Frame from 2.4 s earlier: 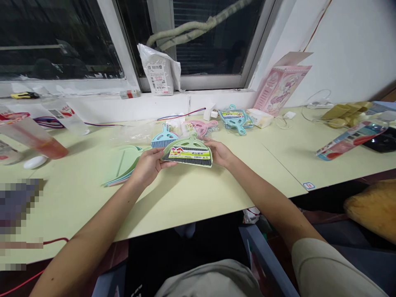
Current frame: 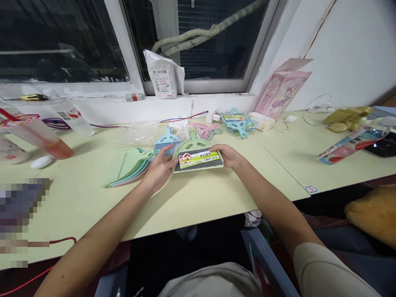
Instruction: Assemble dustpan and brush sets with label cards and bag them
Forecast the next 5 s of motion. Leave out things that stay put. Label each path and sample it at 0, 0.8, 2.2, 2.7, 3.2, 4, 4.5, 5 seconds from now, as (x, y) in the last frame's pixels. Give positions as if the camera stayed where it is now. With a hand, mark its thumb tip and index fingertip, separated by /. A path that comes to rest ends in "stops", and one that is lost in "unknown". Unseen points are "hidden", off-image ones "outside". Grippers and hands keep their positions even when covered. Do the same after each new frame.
green dustpan and brush set with label in clear bag: (196, 154) (193, 152) (193, 152) (195, 148) (201, 154) (197, 157) (190, 163) (194, 163)
left hand: (181, 159)/(174, 147) (170, 150)/(173, 153) (180, 156)/(175, 147) (187, 164)/(180, 148) (185, 164)/(184, 150) (182, 158)/(172, 150) (183, 157)/(176, 152) (182, 160)/(180, 159)
right hand: (209, 151)/(201, 150) (213, 162)/(201, 142) (213, 161)/(209, 146) (215, 159)/(214, 147) unknown

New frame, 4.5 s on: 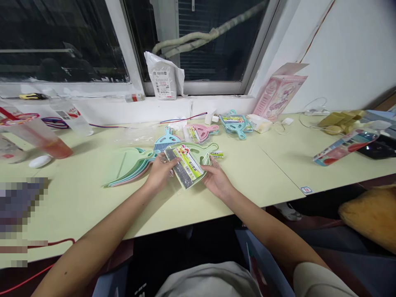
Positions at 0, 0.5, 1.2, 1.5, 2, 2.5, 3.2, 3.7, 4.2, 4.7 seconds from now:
green dustpan and brush set with label in clear bag: (189, 163) (193, 164) (197, 179) (196, 179) (195, 182) (200, 186) (199, 183) (200, 185) stops
left hand: (183, 158)/(175, 152) (182, 160)/(179, 159) (176, 170)/(178, 167) (177, 166)/(175, 161) (180, 172)/(185, 157) (183, 171)/(187, 173) (178, 170)/(185, 171) (180, 174)/(192, 177) (192, 182)/(195, 177) (181, 176)/(189, 177)
right hand: (201, 166)/(207, 155) (214, 156)/(214, 159) (223, 175)/(224, 177) (207, 159)/(204, 160) (190, 165)/(173, 153) (193, 165)/(191, 167) (204, 163)/(197, 163) (201, 168)/(202, 172) (196, 171)/(202, 171) (199, 167)/(204, 170)

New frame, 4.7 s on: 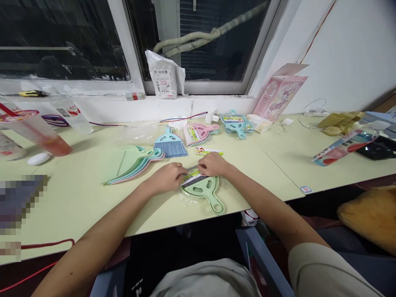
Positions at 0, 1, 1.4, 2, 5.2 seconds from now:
green dustpan and brush set with label in clear bag: (202, 184) (202, 184) (202, 183) (201, 182) (194, 130)
left hand: (181, 175)/(189, 176) (177, 175)/(185, 181) (175, 176)/(182, 181) (175, 175)/(180, 182) (152, 149)/(152, 152)

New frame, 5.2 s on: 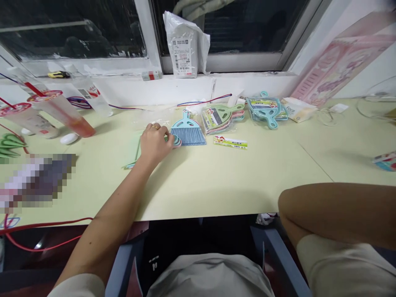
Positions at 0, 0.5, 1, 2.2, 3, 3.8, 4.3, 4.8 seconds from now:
light green dustpan: (136, 148) (139, 139) (202, 116) (263, 102) (273, 101) (244, 108) (233, 113) (234, 110)
stack of pastel dustpans: (131, 165) (131, 165) (131, 165) (134, 154) stops
left hand: (168, 135)/(168, 137) (171, 133)/(175, 133) (205, 161)/(214, 161) (169, 144)/(170, 141) (179, 143)/(183, 138) (188, 150)/(190, 150) (188, 145)/(190, 146) (194, 121)/(186, 113)

